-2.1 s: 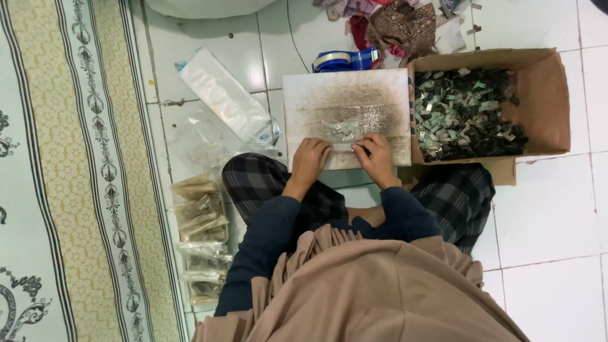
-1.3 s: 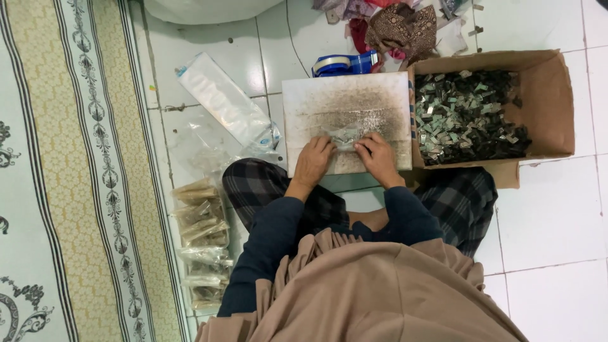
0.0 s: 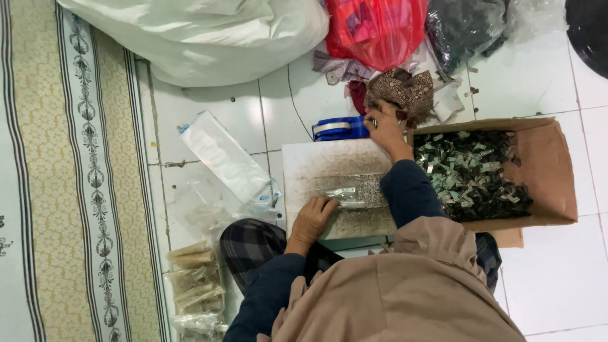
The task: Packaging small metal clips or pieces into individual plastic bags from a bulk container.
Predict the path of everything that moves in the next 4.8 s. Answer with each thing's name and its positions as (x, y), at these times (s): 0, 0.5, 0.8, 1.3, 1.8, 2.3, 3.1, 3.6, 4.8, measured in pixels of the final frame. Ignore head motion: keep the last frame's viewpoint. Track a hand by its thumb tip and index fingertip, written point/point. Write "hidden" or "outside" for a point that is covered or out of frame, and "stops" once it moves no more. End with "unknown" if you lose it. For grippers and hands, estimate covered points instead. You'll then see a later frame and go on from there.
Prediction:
small clear packet of metal clips: (344, 198) (343, 198) (344, 198) (343, 199) (348, 201) (347, 204) (322, 214) (208, 304) outside
strip of clear tape: hidden (377, 118) (381, 118) (378, 118) (381, 153) (352, 206) hidden hidden hidden
left hand: (333, 204)/(337, 201) (333, 205)/(338, 202) (334, 204)/(338, 202) (333, 206)/(337, 203) (338, 206)/(340, 202) (339, 211)/(342, 209) (306, 221)/(309, 216) (195, 330)/(194, 321) outside
right hand: (364, 124)/(365, 120) (378, 120)/(381, 120) (384, 116)/(385, 118) (380, 119)/(384, 118) (382, 157)/(380, 151) (355, 209)/(354, 205) (332, 203)/(336, 201) (225, 297)/(228, 286) (221, 331)/(216, 318)

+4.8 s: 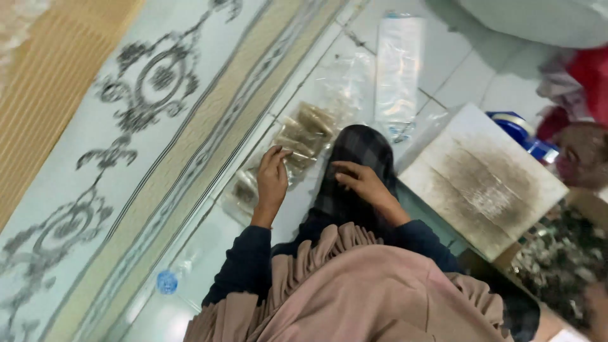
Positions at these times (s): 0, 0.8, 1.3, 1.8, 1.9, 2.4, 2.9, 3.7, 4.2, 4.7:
brown patterned cloth: (583, 154) (565, 174) outside (497, 240) (472, 222) (470, 218) (531, 224) (537, 233) (582, 226) outside
left hand: (279, 160)/(292, 151) (485, 227)/(498, 233) (482, 221)/(488, 225) (483, 243)/(520, 225) (456, 228)/(497, 216) (508, 222)/(521, 194) (538, 240)/(550, 209) (536, 223)/(543, 211) (576, 211)/(576, 204) outside
right hand: (337, 176)/(334, 165) (578, 198)/(581, 194) outside (543, 286)/(525, 275) (498, 253)/(499, 240) (480, 238)/(481, 224) (521, 242)/(506, 214) (552, 258)/(525, 221) (539, 258)/(519, 236) (506, 256)/(503, 242)

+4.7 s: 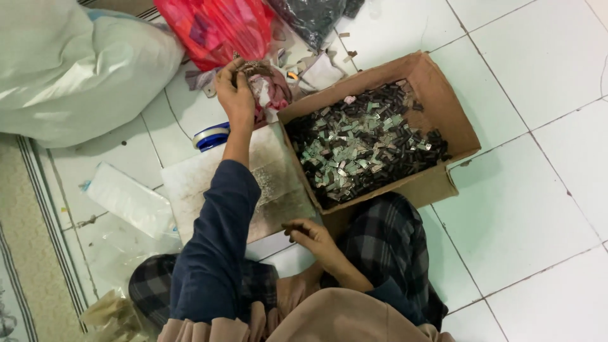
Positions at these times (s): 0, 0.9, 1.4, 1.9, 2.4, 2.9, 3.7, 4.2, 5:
brown patterned cloth: (253, 76) (276, 77) stops
handful of metal clips: hidden hidden (345, 160) (351, 159) (358, 156) (354, 155) (356, 157) (357, 154) (345, 155)
left hand: (241, 75)/(242, 62) (335, 161)/(333, 144) (337, 174)/(338, 151) (345, 156)/(349, 149) (347, 162)/(344, 146) (347, 166)/(344, 146) (356, 162)/(352, 144) (355, 159)/(350, 143) (345, 159)/(341, 142)
right hand: (294, 235)/(285, 226) (356, 162)/(352, 154) (354, 169)/(355, 150) (356, 157)/(352, 149) (368, 160)/(373, 140) (358, 164)/(366, 140) (361, 158)/(369, 135) (369, 154)/(369, 137) (355, 154)/(352, 143)

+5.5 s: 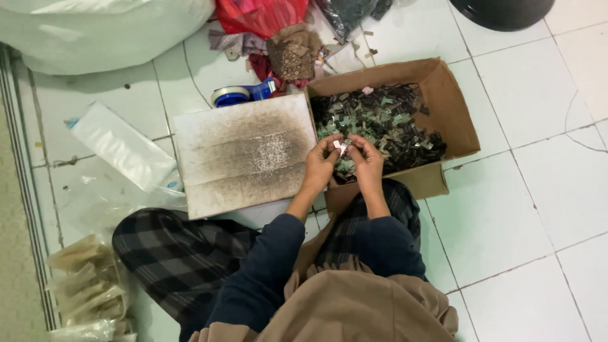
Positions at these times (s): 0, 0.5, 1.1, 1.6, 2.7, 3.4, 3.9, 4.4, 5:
handful of metal clips: (342, 147) (275, 149) (271, 162) stops
handful of metal clips: hidden hidden hidden (351, 153) (361, 141) stops
left hand: (339, 151)/(341, 136) (264, 152)/(263, 135) (349, 166)/(348, 148) (344, 166)/(345, 152) (356, 139)/(361, 130) (356, 132)/(362, 126) (359, 137)/(360, 130) (355, 139)/(357, 130) (357, 139)/(359, 125)
right hand: (350, 147)/(348, 136) (293, 149)/(283, 142) (363, 155)/(361, 141) (357, 160)/(355, 150) (369, 138)/(367, 133) (374, 138)/(377, 127) (373, 138)/(376, 127) (373, 137)/(372, 129) (365, 163)/(360, 161)

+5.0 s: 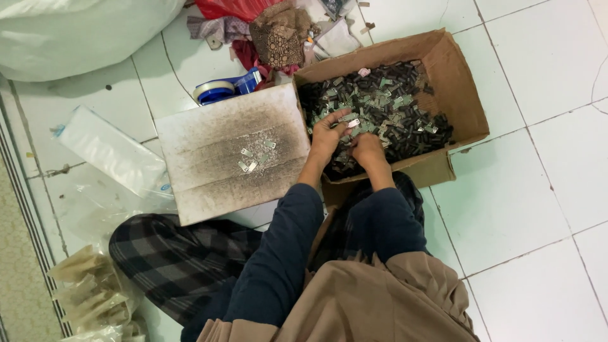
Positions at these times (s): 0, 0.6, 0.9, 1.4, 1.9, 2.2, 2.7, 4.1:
handful of metal clips: (350, 125) (345, 123) (349, 125) (351, 124) (347, 125) (276, 141) hidden hidden
left hand: (346, 124)/(347, 109) (346, 123)/(344, 108) (341, 123)/(342, 107) (351, 124)/(351, 112) (343, 125)/(344, 108) (278, 146)/(273, 128) (304, 137)/(307, 119) (351, 115)/(351, 115)
right hand: (357, 149)/(352, 146) (355, 142)/(354, 138) (358, 125)/(358, 126) (356, 121)/(358, 122) (351, 122)/(352, 122) (289, 142)/(290, 137) (346, 121)/(342, 116) (373, 116)/(373, 106)

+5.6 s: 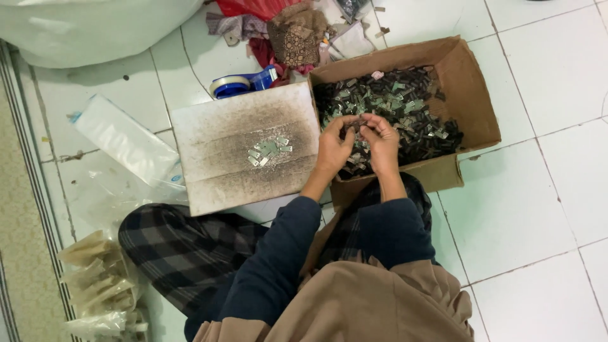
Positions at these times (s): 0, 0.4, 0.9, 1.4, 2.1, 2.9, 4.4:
handful of metal clips: (357, 126) (275, 151) hidden hidden hidden hidden hidden
handful of metal clips: hidden hidden hidden (352, 142) (362, 132) (359, 129) (351, 131)
left hand: (351, 130)/(356, 119) (265, 159)/(272, 144) (354, 144)/(357, 135) (344, 151)/(347, 134) (355, 130)/(358, 122) (356, 129)/(359, 121) (350, 129)/(356, 122)
right hand: (361, 127)/(363, 114) (292, 149)/(280, 144) (369, 133)/(366, 127) (361, 147)/(356, 138) (370, 130)/(366, 122) (362, 130)/(363, 124) (356, 143)/(358, 136)

